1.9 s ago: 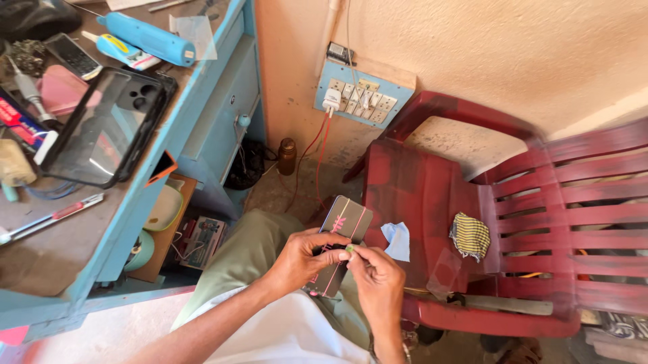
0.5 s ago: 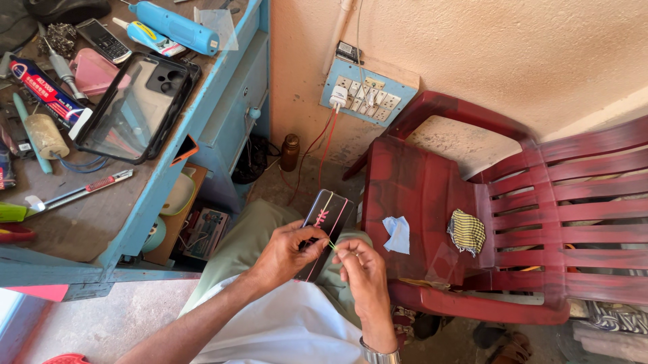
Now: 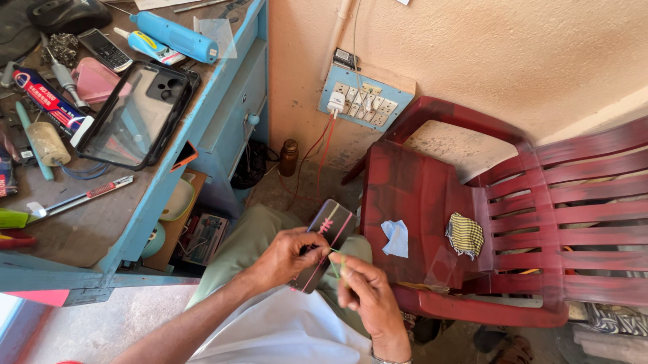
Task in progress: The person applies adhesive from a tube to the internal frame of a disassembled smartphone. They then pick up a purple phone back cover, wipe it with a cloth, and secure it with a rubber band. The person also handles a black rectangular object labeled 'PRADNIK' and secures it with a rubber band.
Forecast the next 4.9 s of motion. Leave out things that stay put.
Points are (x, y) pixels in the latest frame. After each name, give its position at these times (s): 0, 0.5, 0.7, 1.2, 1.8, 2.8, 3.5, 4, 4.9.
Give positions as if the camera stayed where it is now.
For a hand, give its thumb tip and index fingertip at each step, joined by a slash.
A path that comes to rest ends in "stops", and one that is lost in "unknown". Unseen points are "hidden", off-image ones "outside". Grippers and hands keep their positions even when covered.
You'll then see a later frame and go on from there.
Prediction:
purple smartphone with black pink-lettered front: (322, 243) (331, 267) (332, 269) (334, 272) (290, 241) (325, 271) (334, 268) (335, 255) (319, 257)
green rubber band: (337, 258) (345, 264) (325, 285) (333, 271) (340, 275) (339, 280) (346, 266) (338, 260) (324, 249)
left hand: (324, 253)/(326, 250) (318, 280)/(336, 227) (326, 281)/(342, 248) (325, 298)/(346, 263) (294, 247)/(307, 250) (326, 286)/(337, 289) (316, 274)/(335, 252) (325, 273)/(326, 256) (333, 247)/(331, 229)
right hand: (346, 272)/(333, 261) (349, 284)/(365, 255) (321, 309)/(332, 299) (344, 283)/(333, 286) (386, 313)/(387, 312) (379, 302)/(388, 308) (349, 282)/(355, 262) (327, 286)/(333, 265) (334, 271)/(346, 259)

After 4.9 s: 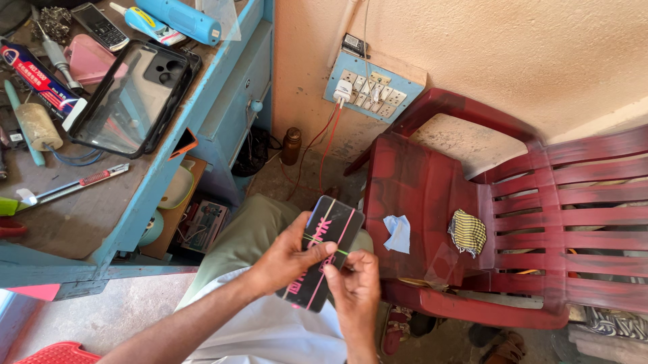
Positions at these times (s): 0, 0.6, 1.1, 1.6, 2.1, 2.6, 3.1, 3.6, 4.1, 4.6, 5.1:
purple smartphone with black pink-lettered front: (320, 253) (343, 244) (340, 241) (307, 224) (307, 213) (300, 210) (293, 203) (306, 247) (324, 271) (331, 274) (312, 273)
green rubber band: (326, 245) (345, 238) (340, 241) (298, 220) (293, 220) (288, 221) (283, 221) hidden hidden hidden (315, 282)
green rubber band: hidden hidden hidden outside outside outside outside (320, 232) (358, 276) (343, 276) (334, 258)
left hand: (335, 244)/(333, 225) (336, 257)/(320, 230) (336, 254)/(317, 234) (307, 217)/(311, 203) (308, 212)/(310, 200) (303, 212)/(301, 200) (291, 211)/(281, 184) (322, 241)/(323, 235) (338, 271)/(349, 254) (327, 284)/(347, 252) (343, 276)/(338, 277)
right hand: (334, 267)/(347, 256) (357, 251)/(367, 244) (355, 250)/(364, 248) (338, 191)/(340, 185) outside outside outside (333, 243)/(341, 233) (358, 280)/(353, 267) (340, 291)/(345, 281) (345, 277)/(336, 277)

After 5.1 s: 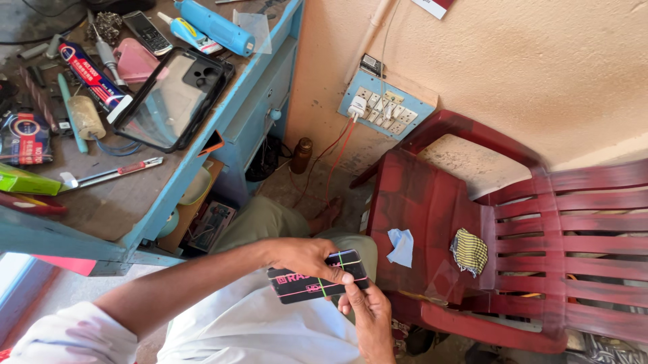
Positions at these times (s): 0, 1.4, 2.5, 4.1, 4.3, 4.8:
purple smartphone with black pink-lettered front: (318, 277) (311, 285) (271, 265) hidden hidden (298, 207)
left hand: (349, 281)/(343, 283) (338, 284)/(331, 289) (317, 280)/(328, 269) unknown
right hand: (350, 284)/(340, 283) (357, 305)/(367, 309) (336, 281)/(339, 271) (296, 54)/(303, 64) outside outside

